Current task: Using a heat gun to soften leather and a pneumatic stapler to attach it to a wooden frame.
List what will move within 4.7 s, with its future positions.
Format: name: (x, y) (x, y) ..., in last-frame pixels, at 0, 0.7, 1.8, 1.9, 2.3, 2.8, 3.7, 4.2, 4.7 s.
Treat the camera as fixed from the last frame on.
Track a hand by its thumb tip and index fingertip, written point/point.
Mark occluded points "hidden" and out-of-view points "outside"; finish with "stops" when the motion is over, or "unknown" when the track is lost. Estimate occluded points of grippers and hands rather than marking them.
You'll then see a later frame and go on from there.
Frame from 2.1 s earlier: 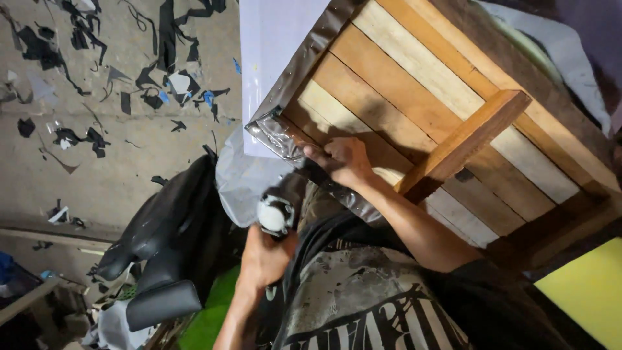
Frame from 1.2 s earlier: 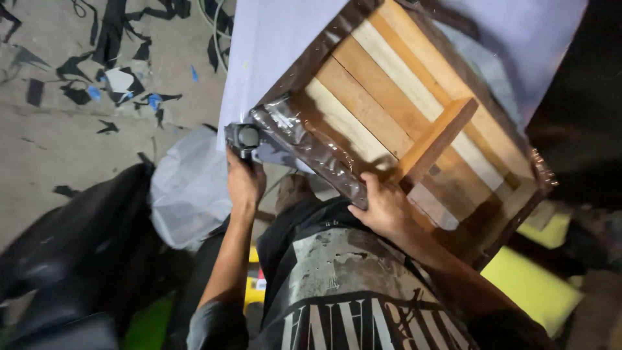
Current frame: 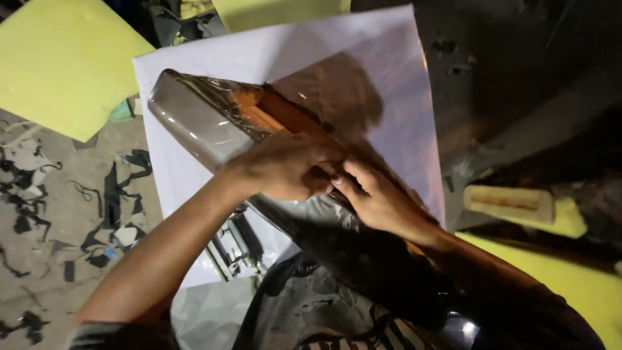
grey pneumatic stapler: (233, 245) (233, 245) (233, 245) (233, 245) (233, 245) (233, 245) (221, 243) outside (213, 329)
wooden seat frame covered in brown leather: (316, 180) (300, 197) (303, 206) (302, 205) (298, 198) (296, 191) (298, 214) (308, 226) (312, 230)
left hand: (331, 190)/(331, 167) (308, 189)/(301, 186) (313, 224)/(310, 215) (314, 216)/(311, 210) (320, 198)/(319, 198) (318, 190)/(314, 180) (251, 245)/(229, 241) outside outside
right hand: (328, 178)/(336, 167) (317, 201)/(322, 211) (318, 210)/(317, 206) (316, 215)/(320, 202) (323, 210)/(333, 211) (317, 224)/(334, 216) (303, 226)/(311, 228) (258, 278)/(274, 282) (257, 291)/(256, 290)

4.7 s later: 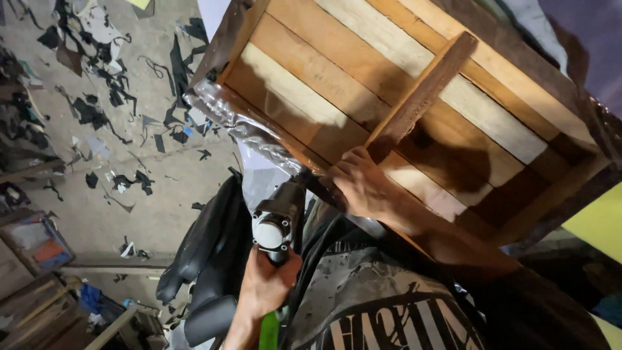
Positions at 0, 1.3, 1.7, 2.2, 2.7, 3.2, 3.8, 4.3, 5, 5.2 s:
grey pneumatic stapler: (278, 216) (602, 253) stops
wooden seat frame covered in brown leather: (408, 117) (528, 17) (555, 16) (528, 20) (569, 23) (573, 6) (580, 6) (571, 31) (605, 17) (579, 5)
left hand: (295, 256)/(292, 264) (393, 72)/(367, 50) outside outside outside outside outside outside outside outside
right hand: (327, 183)/(327, 182) outside outside outside outside outside outside outside outside outside

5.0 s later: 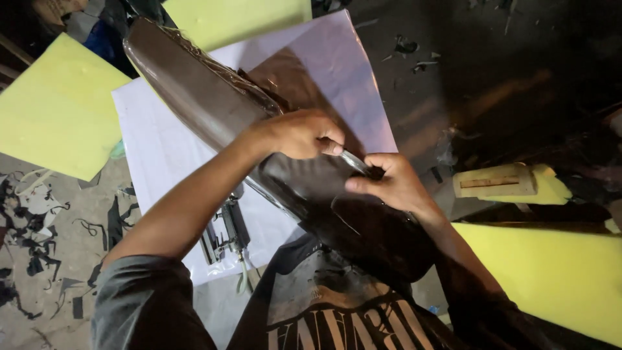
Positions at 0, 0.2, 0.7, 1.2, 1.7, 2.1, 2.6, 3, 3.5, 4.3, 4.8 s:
grey pneumatic stapler: (224, 229) (224, 229) (224, 229) (224, 229) (212, 225) (181, 300) (185, 315) (162, 283) (181, 297) (173, 317) (185, 247)
wooden seat frame covered in brown leather: (287, 151) (283, 148) (288, 147) (301, 171) (273, 180) (264, 194) (255, 192) (251, 193) (252, 191) (251, 185) (232, 184)
left hand: (342, 153)/(343, 154) (347, 146)/(340, 151) (342, 145)/(335, 146) (263, 128)/(256, 118) (238, 225)/(210, 221) (200, 310)/(199, 310) (197, 343)/outside (177, 307)/(171, 318) (187, 322)/(181, 335) (194, 321)/(192, 317) (220, 236)/(189, 237)
right hand: (348, 186)/(374, 185) (361, 167)/(378, 185) (354, 179)/(362, 182) (359, 178)/(356, 185) (324, 219)/(332, 230) (274, 261)/(283, 268) (247, 272)/(254, 281) (236, 274)/(249, 285) (239, 274)/(250, 285) (244, 261)/(253, 269) (272, 262)/(282, 267)

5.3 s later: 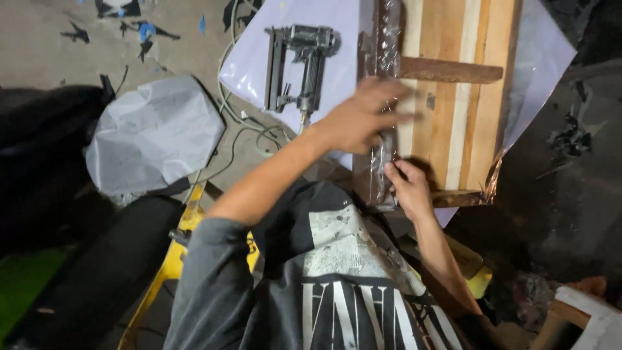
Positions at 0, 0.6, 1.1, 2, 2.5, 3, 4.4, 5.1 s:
grey pneumatic stapler: (299, 64) (299, 64) (299, 64) (299, 64) (296, 60) (291, 80) (362, 222) (306, 190)
wooden seat frame covered in brown leather: (437, 73) (442, 73) (448, 70) (443, 71) (441, 70) (429, 82) (414, 106) (451, 75)
left hand: (383, 138)/(410, 116) (384, 161)/(383, 161) (387, 158)/(380, 158) (398, 155)/(386, 151) (329, 63)/(304, 46) (301, 98)/(277, 81) (372, 243)/(356, 240) (314, 212)/(293, 187)
right hand: (386, 163)/(387, 165) (392, 165)/(389, 170) (389, 164)/(385, 183) (382, 161)/(383, 175) (398, 157)/(406, 175) (376, 169)/(375, 179) (353, 164)/(358, 184) (368, 141)/(399, 111)

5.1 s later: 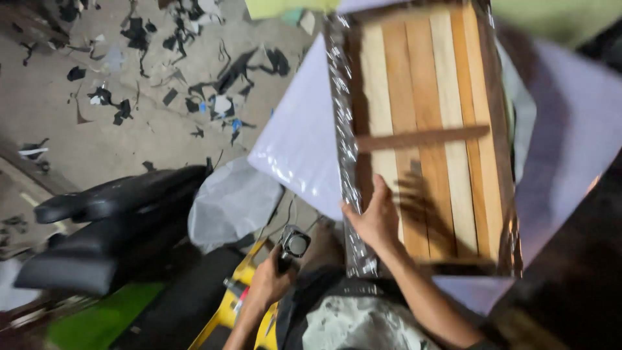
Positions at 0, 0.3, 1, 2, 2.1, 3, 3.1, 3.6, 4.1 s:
grey pneumatic stapler: (291, 248) (280, 184) (308, 144) stops
wooden seat frame covered in brown leather: (423, 141) (406, 137) (465, 166) (470, 160) (472, 157) (476, 160) (479, 155) (471, 161) (473, 162)
left hand: (294, 269)/(284, 245) (289, 199)/(276, 175) (318, 166)/(312, 137) (367, 182)/(362, 177) (364, 179)/(361, 175) (577, 196)/(565, 166) (426, 197)/(413, 191) (501, 274)/(505, 249) (379, 260)/(387, 250)
right hand: (343, 205)/(377, 177) (342, 196)/(368, 160) (552, 218)/(510, 207) (545, 185)/(547, 189) (548, 174)/(553, 187) (561, 93)/(574, 68) (567, 90)/(579, 64) (562, 66)/(572, 58) (560, 36)/(547, 48)

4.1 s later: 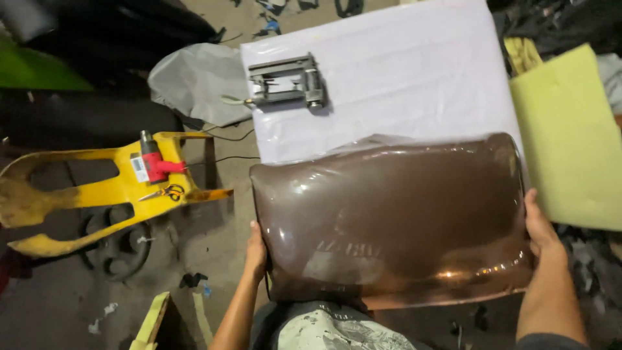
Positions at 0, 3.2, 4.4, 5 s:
wooden seat frame covered in brown leather: (389, 219) (353, 178) (435, 246) (473, 232)
red heat gun: (155, 162) (146, 151) (219, 182) (292, 165)
left hand: (254, 223)/(271, 224) (193, 166)/(191, 177) (207, 193)/(213, 187) (315, 163)/(322, 156)
right hand: (536, 189)/(522, 191) (277, 264)/(300, 260) (472, 253)/(474, 285) (539, 262)/(534, 282)

